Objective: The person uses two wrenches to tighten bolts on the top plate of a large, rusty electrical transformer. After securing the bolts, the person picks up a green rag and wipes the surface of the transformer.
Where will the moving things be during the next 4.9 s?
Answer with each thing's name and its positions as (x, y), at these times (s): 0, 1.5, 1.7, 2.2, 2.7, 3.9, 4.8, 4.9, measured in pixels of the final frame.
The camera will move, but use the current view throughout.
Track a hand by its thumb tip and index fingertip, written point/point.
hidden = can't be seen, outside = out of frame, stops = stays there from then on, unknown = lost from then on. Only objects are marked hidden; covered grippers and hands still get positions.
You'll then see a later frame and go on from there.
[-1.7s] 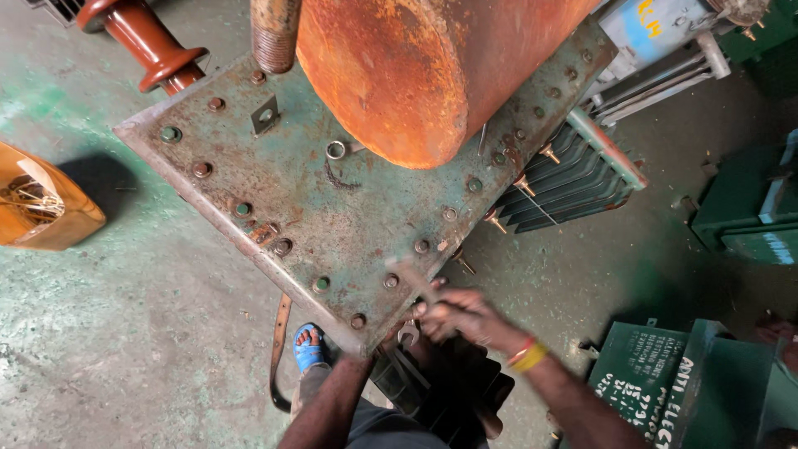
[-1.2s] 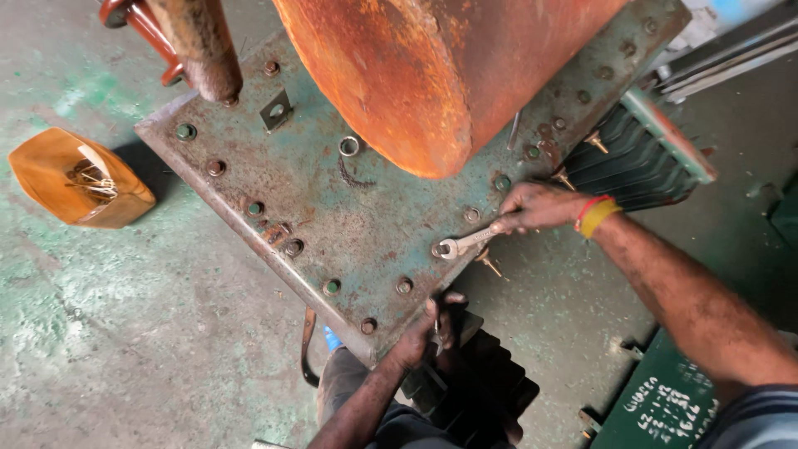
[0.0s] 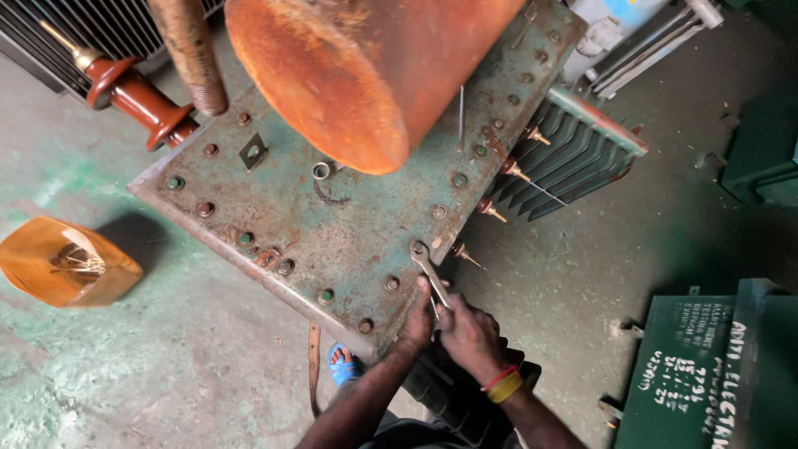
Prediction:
silver open-end wrench: (435, 279) (438, 262) (425, 274) (457, 274) (437, 252) (436, 247) (421, 269) (439, 286)
left hand: (418, 281)/(444, 286) (400, 289)/(435, 300) (408, 275)/(435, 294) (404, 286)/(437, 298) (400, 285)/(437, 298) (400, 285)/(434, 303) (407, 283)/(432, 297) (406, 288)/(429, 312)
right hand: (442, 310)/(449, 304) (442, 269)/(459, 272) (426, 293)/(440, 301) (461, 284)/(486, 294) (445, 261)/(466, 262) (445, 254)/(466, 253) (428, 291)/(444, 310) (444, 290)/(466, 307)

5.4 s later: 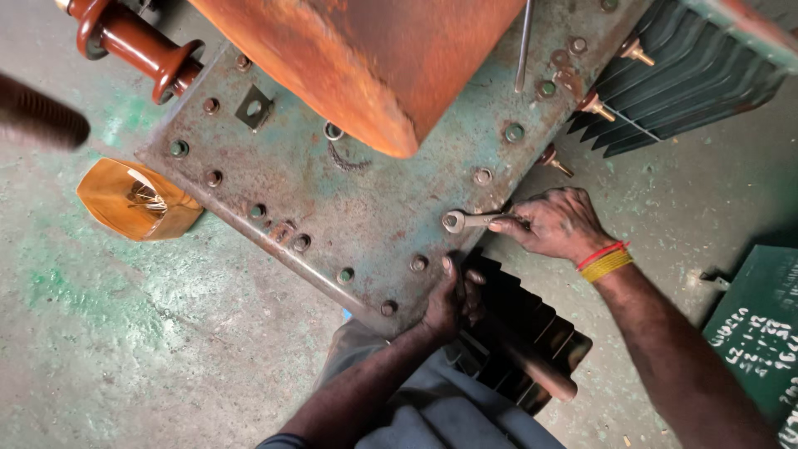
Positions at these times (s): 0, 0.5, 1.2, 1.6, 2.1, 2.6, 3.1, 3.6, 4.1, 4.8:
silver open-end wrench: (484, 221) (485, 224) (557, 263) (516, 336) (540, 325) (505, 302) (461, 258) (463, 262) (424, 311) (453, 219)
steel double-ended wrench: hidden hidden (467, 262) (461, 280) (452, 305) (437, 311) (435, 318) (440, 313) (442, 315) (435, 326)
left hand: (441, 260)/(480, 283) (443, 245)/(474, 271) (480, 253)/(486, 281) (467, 263)/(490, 275) (446, 318)/(463, 319) (423, 291)/(440, 282) (423, 281)/(431, 272) (411, 275)/(426, 265) (414, 273)/(429, 265) (410, 284)/(425, 273)
right hand: (496, 229)/(515, 223) (486, 231)/(517, 244) (560, 285)/(551, 308) (517, 351)/(506, 372) (544, 345)/(535, 361) (514, 311)/(528, 321) (468, 267)/(495, 255) (469, 277)/(485, 255) (451, 372)/(425, 364) (448, 158)/(442, 141)

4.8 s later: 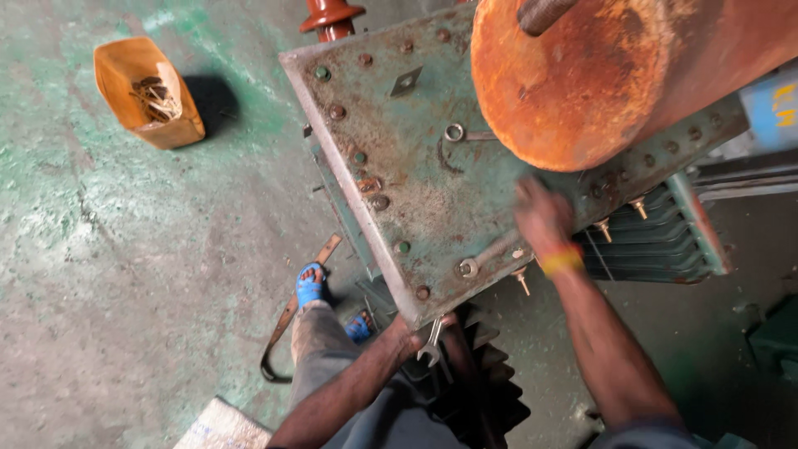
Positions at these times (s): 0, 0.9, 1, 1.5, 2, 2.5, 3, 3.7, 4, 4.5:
silver open-end wrench: (495, 251) (472, 236) (468, 233) (493, 289) (444, 303) (496, 240) (441, 299) (492, 304) (440, 291) (504, 277)
right hand: (517, 202)/(519, 187) (397, 188)/(391, 170) (453, 160)/(445, 151) (513, 315)/(506, 288) (419, 352)/(414, 327) (509, 179)/(509, 170) (408, 348)/(403, 323) (501, 327)/(514, 301) (395, 314)/(400, 301) (541, 257)/(539, 254)

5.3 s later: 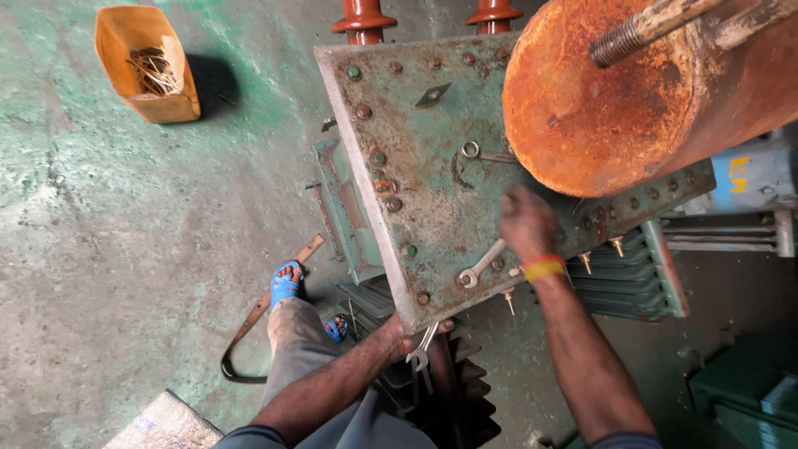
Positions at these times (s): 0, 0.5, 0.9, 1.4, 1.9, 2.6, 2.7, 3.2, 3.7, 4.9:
silver open-end wrench: (490, 256) (442, 304) (494, 263) (434, 308) (439, 302) (480, 246) (493, 257) (495, 297) (478, 302) (469, 249)
left hand: (436, 301)/(444, 290) (429, 299)/(442, 293) (434, 300)/(443, 291) (437, 314)/(444, 297) (436, 313)/(444, 297) (433, 301)/(443, 288) (431, 293)/(444, 285) (417, 313)/(431, 311) (426, 321)/(441, 322) (439, 324)/(442, 337)
right hand: (506, 196)/(509, 186) (402, 346)/(405, 311) (517, 212)/(521, 207) (382, 369)/(376, 348) (407, 369)/(372, 347) (487, 190)/(489, 190) (521, 214)/(522, 215) (512, 306)/(520, 298) (490, 324)/(485, 327) (438, 186)/(456, 190)

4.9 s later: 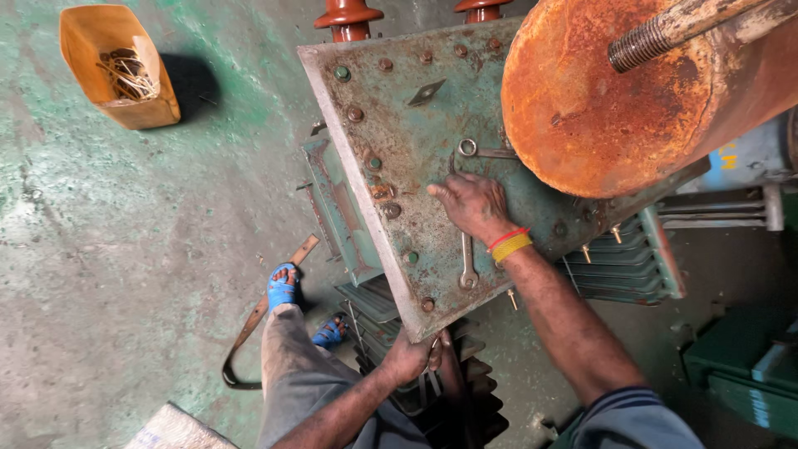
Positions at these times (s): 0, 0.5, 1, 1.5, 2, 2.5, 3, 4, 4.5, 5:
silver open-end wrench: (468, 249) (462, 249) (498, 282) (489, 272) (486, 288) (455, 302) (475, 317) (468, 299) (454, 316) (407, 379)
steel double-ended wrench: (434, 348) (436, 344) (438, 351) (431, 332) (433, 341) hidden hidden (419, 340) (383, 337) (345, 334)
left hand: (441, 327)/(444, 339) (455, 351)/(461, 350) (436, 323)/(446, 351) (428, 307)/(441, 343) (440, 309)/(441, 330) (443, 310)/(445, 297) (429, 324)/(432, 350) (424, 314)/(423, 341) (420, 327)/(422, 322) (357, 327)/(369, 326)
right hand: (432, 187)/(451, 190) (421, 202)/(434, 204) (510, 245)/(518, 245) (494, 275)/(513, 271) (484, 286)/(507, 307) (455, 324)/(452, 338) (478, 325)/(493, 344) (463, 303)/(482, 320) (453, 322)/(456, 344) (418, 392)/(414, 405)

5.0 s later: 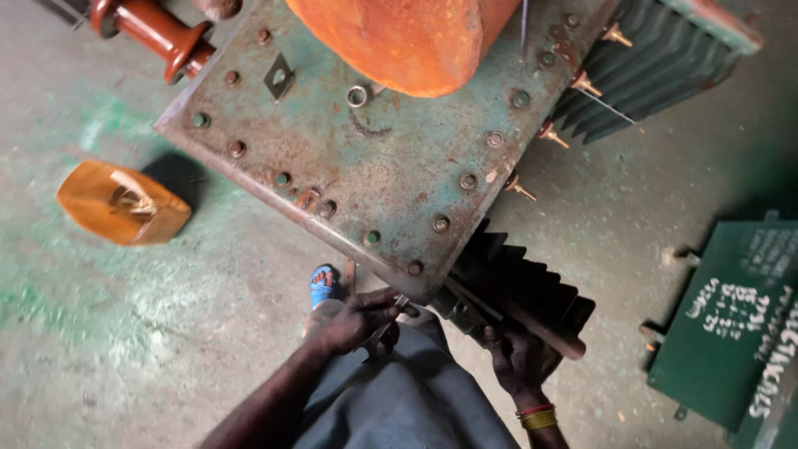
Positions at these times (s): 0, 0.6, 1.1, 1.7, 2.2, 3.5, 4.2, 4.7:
silver open-end wrench: (474, 321) (427, 350) (455, 286) (457, 281) (413, 261) (374, 193) (406, 220) (389, 273)
steel double-ended wrench: (388, 321) (368, 308) (373, 313) (362, 300) (339, 283) (335, 313) (328, 308) (343, 291)
left hand: (394, 310)/(407, 299) (395, 282)/(410, 283) (389, 268)/(419, 280) (391, 273)/(402, 278) (364, 251)/(371, 254) (374, 233)/(379, 231) (376, 231)/(384, 226) (372, 229)/(383, 227)
right hand: (488, 328)/(494, 338) (429, 355)/(437, 367) (458, 292)/(481, 300) (457, 293)/(486, 298) (406, 271)/(436, 283) (361, 149)/(369, 114) (406, 191)/(437, 193) (383, 298)/(414, 290)

